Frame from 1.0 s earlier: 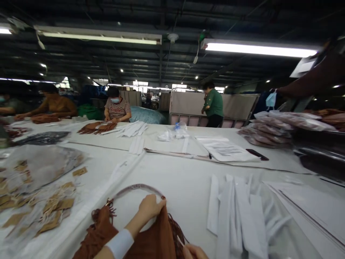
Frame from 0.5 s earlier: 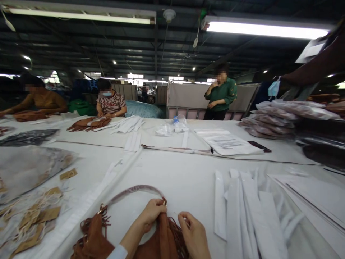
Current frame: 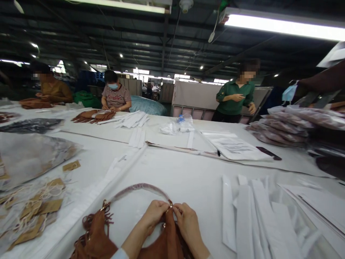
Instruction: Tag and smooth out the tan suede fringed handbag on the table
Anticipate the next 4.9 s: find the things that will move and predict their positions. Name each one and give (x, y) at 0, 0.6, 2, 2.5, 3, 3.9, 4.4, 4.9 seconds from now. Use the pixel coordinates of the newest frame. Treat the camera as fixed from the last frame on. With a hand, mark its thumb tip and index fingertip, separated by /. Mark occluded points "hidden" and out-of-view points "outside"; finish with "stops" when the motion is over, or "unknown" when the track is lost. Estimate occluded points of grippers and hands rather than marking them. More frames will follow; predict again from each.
tan suede fringed handbag: (135, 253) (136, 250) (138, 247) (133, 248) (134, 250) outside outside outside
small paper hang tag with string: hidden (178, 204) (185, 208) (180, 204) (176, 190) (188, 202) stops
left hand: (173, 202)/(170, 212) (167, 191)/(167, 196) (175, 202)/(176, 193) (176, 201)/(181, 190) (173, 182)/(176, 184) outside outside outside
right hand: (175, 205)/(171, 209) (173, 200)/(171, 200) (184, 204)/(182, 202) (180, 196)/(174, 197) (181, 199)/(186, 194) unknown

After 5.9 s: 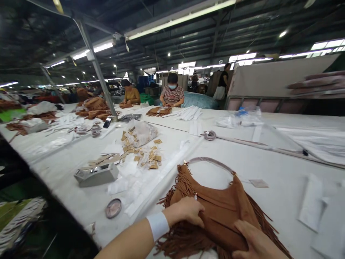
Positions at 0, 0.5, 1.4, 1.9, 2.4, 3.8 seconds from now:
tan suede fringed handbag: (216, 212) (210, 211) (210, 218) (209, 219) (211, 215) (210, 212)
left hand: (203, 229)/(199, 216) (201, 223)/(199, 219) (193, 230)/(196, 236) (208, 251)/(217, 237) (250, 223)/(239, 228) (244, 214)/(241, 222)
right hand: (237, 251)/(231, 234) (232, 242)/(232, 228) outside/(249, 246) outside/(243, 254) (255, 242)/(252, 235) (249, 220)/(246, 222)

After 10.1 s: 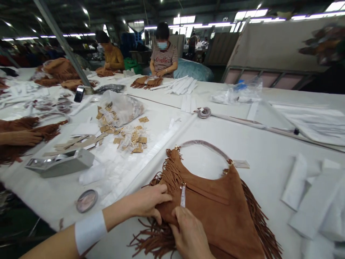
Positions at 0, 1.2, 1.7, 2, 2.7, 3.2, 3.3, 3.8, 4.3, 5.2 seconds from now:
tan suede fringed handbag: (205, 212) (204, 209) (199, 209) (200, 211) (199, 208) (196, 208) (196, 208) (194, 208) (195, 208) (197, 210)
left hand: (165, 224)/(171, 203) (164, 214)/(165, 209) (162, 208)/(164, 208) (173, 248)/(179, 220) (193, 233)/(193, 233) (201, 242)/(190, 231) (197, 233)/(189, 229) (189, 235)/(193, 237) (189, 235)/(192, 238) (194, 235)/(196, 238)
right hand: (178, 224)/(174, 222) (171, 220)/(169, 220) (176, 223)/(174, 212) outside/(218, 241) (223, 242)/(216, 244) (216, 250)/(212, 243) (212, 242)/(210, 237) outside/(221, 247) (234, 256)/(230, 246) (210, 255)/(214, 243)

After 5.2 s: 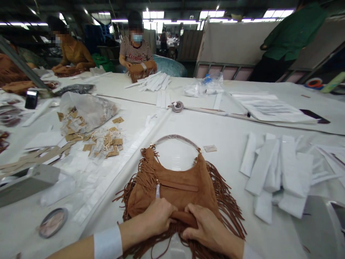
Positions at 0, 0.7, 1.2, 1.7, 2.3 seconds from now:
left hand: (172, 219)/(174, 221) (171, 224)/(172, 224) (175, 225)/(171, 220) (160, 225)/(156, 218) (166, 219)/(162, 218)
right hand: (185, 231)/(189, 219) (189, 230)/(187, 230) (189, 221)/(185, 218) (192, 223)/(185, 221) (186, 222)/(184, 219)

